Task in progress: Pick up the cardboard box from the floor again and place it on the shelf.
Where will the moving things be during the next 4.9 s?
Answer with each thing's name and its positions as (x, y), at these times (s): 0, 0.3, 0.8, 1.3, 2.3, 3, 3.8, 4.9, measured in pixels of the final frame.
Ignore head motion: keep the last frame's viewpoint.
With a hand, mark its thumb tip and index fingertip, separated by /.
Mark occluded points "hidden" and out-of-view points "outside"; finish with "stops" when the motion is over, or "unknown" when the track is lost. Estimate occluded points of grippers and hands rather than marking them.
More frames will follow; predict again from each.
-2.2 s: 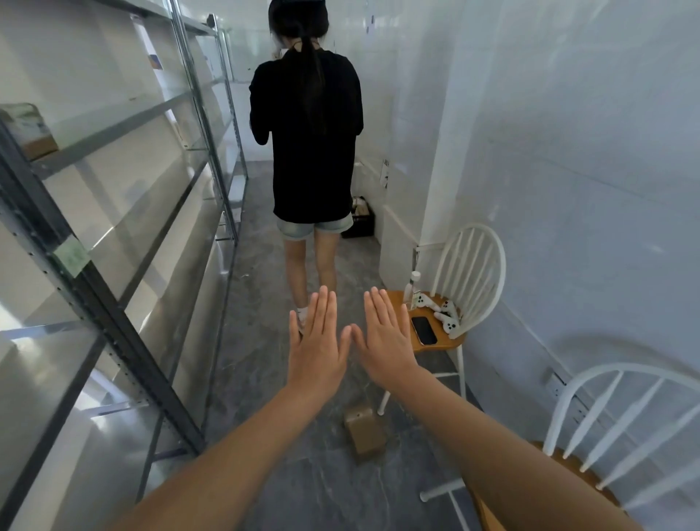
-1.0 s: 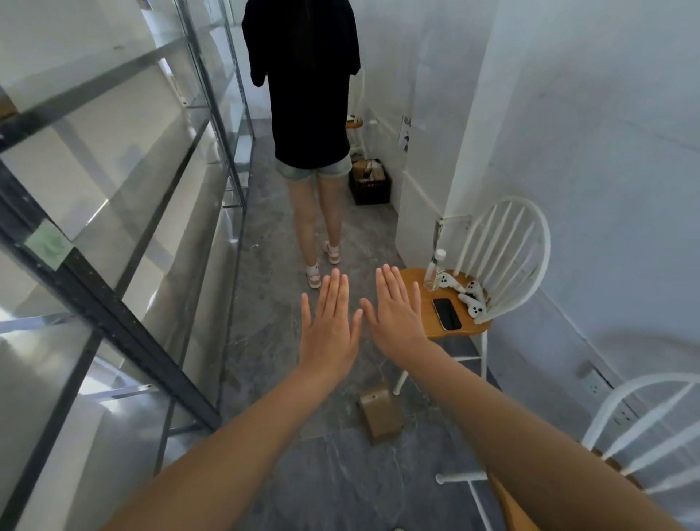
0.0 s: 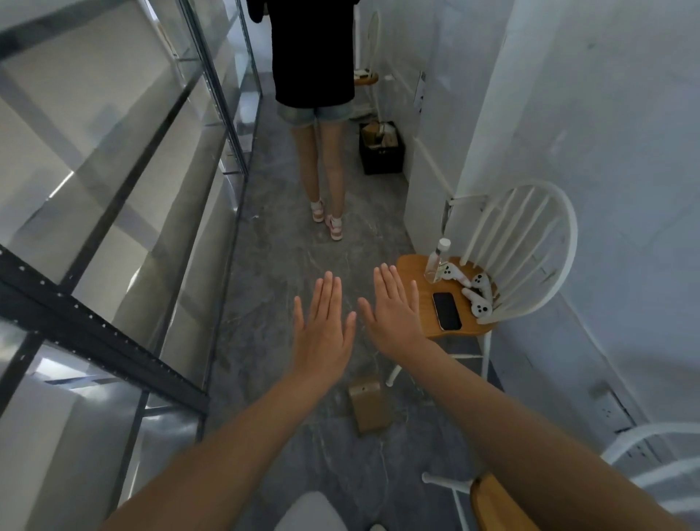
brown cardboard box with green note: (369, 405) (369, 405) (369, 405) (369, 405) (370, 407) (344, 386) (283, 333) hidden
left hand: (348, 310)/(331, 277) (339, 302)/(323, 271) (324, 301)/(313, 279) (328, 338)/(318, 323) (349, 403)/(355, 408) (319, 378)/(331, 384) (236, 336)/(260, 337) unknown
right hand: (363, 295)/(381, 267) (357, 292)/(374, 266) (347, 294)/(364, 274) (354, 324)/(366, 309) (383, 387)/(385, 397) (359, 362)/(362, 378) (306, 297)/(296, 301) unknown

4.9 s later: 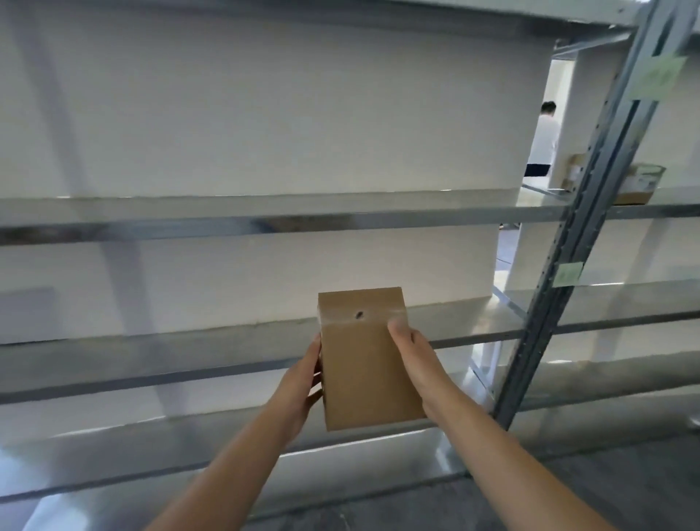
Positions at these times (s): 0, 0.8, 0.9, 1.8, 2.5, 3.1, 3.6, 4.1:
brown cardboard box with green note: (369, 358) (255, 325) (253, 323) (247, 329) (243, 301) (248, 297) (224, 287) (232, 291)
left hand: (325, 332)/(344, 351) (191, 321)/(215, 314) (191, 318)/(212, 306) (188, 337)/(198, 315) (191, 299)/(206, 299) (198, 309)/(196, 284) (185, 306)/(170, 284) (157, 317)/(159, 314)
right hand: (392, 317)/(393, 328) (295, 291)/(307, 306) (297, 293)/(300, 306) (268, 325)/(262, 328) (269, 261)/(267, 280) (293, 271)/(273, 278) (279, 274)/(269, 272) (298, 271)/(280, 276)

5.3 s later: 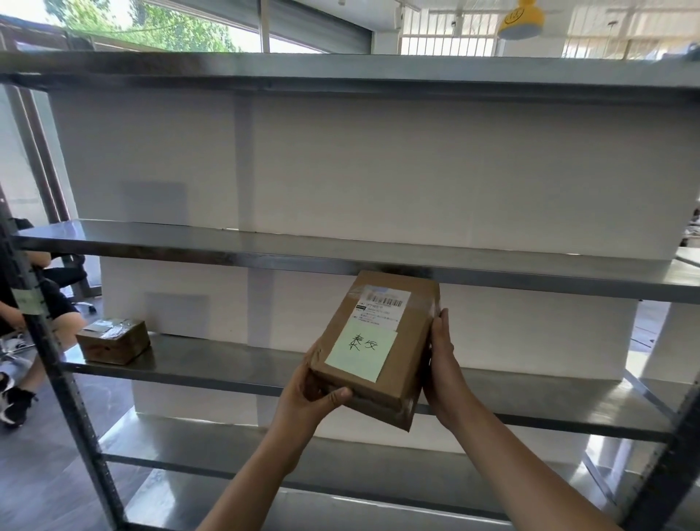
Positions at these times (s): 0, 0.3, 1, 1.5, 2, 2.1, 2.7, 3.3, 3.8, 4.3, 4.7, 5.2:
brown cardboard box with green note: (377, 347) (375, 345) (375, 339) (352, 338) (362, 360) (358, 361) (227, 398) outside outside outside outside outside
left hand: (353, 391)/(332, 350) (346, 375)/(334, 344) (317, 368)/(341, 367) (294, 371)/(319, 355) (310, 401)/(325, 379) (313, 402)/(323, 380) (163, 458)/(186, 424) outside outside outside outside outside
right hand: (438, 315)/(435, 306) (430, 314)/(415, 307) (424, 316)/(419, 305) (398, 314)/(370, 319) (407, 330)/(379, 331) (402, 328)/(373, 332) (275, 348)/(243, 363) (55, 369)/(26, 366) outside outside outside outside

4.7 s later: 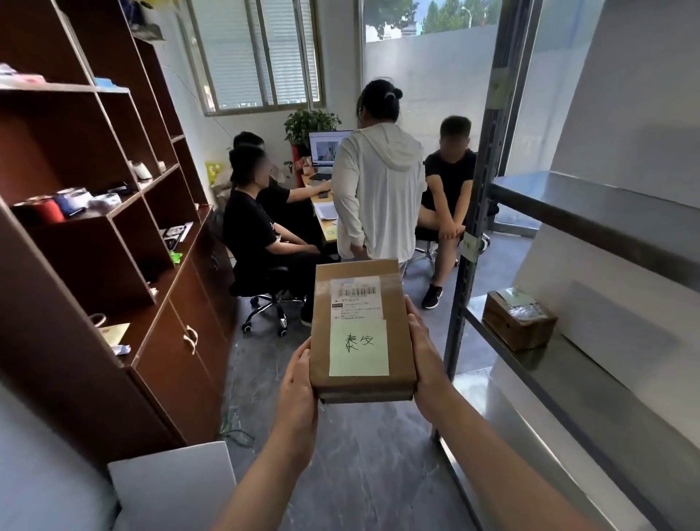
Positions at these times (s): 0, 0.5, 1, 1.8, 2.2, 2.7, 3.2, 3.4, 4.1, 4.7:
brown cardboard box with green note: (362, 330) (349, 304) (324, 268) (315, 262) (326, 244) (359, 229) (384, 222) (389, 213) (420, 209) (422, 194)
left hand: (311, 350)/(327, 338) (305, 321)/(319, 311) (285, 281)/(299, 274) (284, 273)/(296, 268) (294, 253)/(304, 248) (331, 239)/(340, 235) (357, 228)/(369, 231) (362, 215)/(374, 218) (396, 212)/(411, 213) (399, 197)/(416, 196)
right hand: (408, 311)/(400, 295) (389, 289)/(380, 273) (357, 254)/(348, 241) (344, 253)/(331, 239) (354, 234)/(347, 222) (385, 223)/(375, 210) (411, 213)/(411, 206) (414, 205)/(416, 199) (439, 199)/(433, 194) (444, 190)/(431, 179)

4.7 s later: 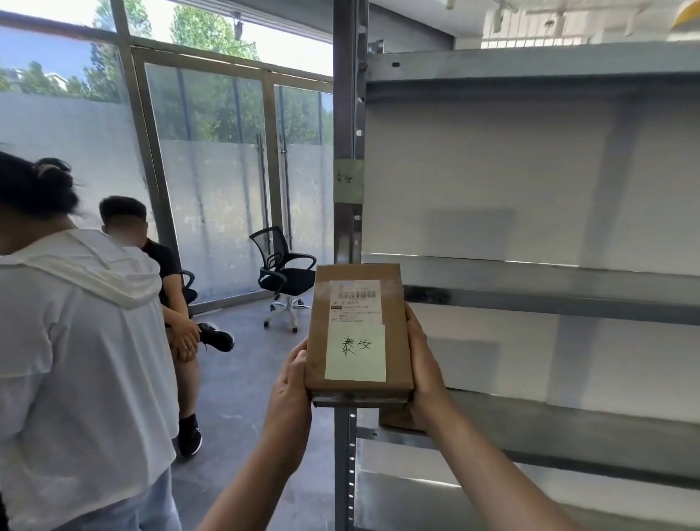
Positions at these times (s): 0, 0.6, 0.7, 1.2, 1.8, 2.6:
brown cardboard box with green note: (359, 333) (410, 279) (421, 268) (437, 222) (436, 232) (430, 251)
left hand: (307, 353)/(323, 337) (354, 297)/(373, 282) (363, 287)/(380, 272) (386, 231)/(404, 229) (391, 208)/(393, 228) (423, 251)/(408, 245)
right hand: (403, 315)/(380, 307) (462, 269)/(441, 261) (473, 258)/(448, 254) (480, 200)/(455, 205) (477, 211)/(453, 218) (463, 240)/(446, 238)

